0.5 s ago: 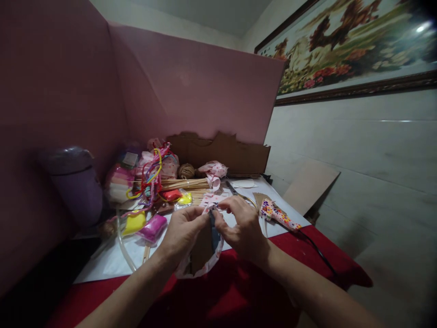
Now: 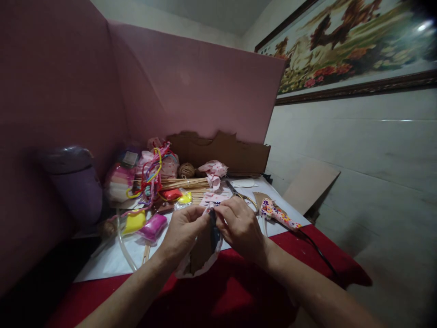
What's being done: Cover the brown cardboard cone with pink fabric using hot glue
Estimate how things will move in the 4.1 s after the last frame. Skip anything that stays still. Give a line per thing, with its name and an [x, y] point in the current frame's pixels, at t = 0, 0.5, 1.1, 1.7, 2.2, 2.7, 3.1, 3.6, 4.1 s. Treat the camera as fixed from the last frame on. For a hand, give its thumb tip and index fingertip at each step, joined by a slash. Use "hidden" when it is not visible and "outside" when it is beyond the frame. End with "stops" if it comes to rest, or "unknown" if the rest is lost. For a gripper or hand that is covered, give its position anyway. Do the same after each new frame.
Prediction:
cardboard piece edged with pink fabric: [201, 246] [206, 244] [205, 244] [205, 248] [206, 248] [207, 238] [208, 241] [210, 248] [209, 251]
floral hot glue gun: [274, 211] [274, 211] [274, 211] [274, 211] [274, 211] [271, 208] [283, 199] [246, 221] [238, 223]
left hand: [215, 214]/[216, 215] [215, 213]/[219, 216] [216, 214]/[217, 215] [221, 220]/[222, 226] [221, 219]/[222, 221] [210, 208]/[209, 210] [212, 211]/[213, 217] [217, 217]/[215, 225] [217, 219]/[214, 231]
right hand: [218, 216]/[213, 213] [221, 197]/[220, 210] [230, 193]/[221, 208] [208, 208]/[218, 217] [214, 205]/[219, 215] [273, 214]/[271, 205] [275, 201]/[273, 200] [237, 230]/[244, 261] [230, 231]/[237, 241]

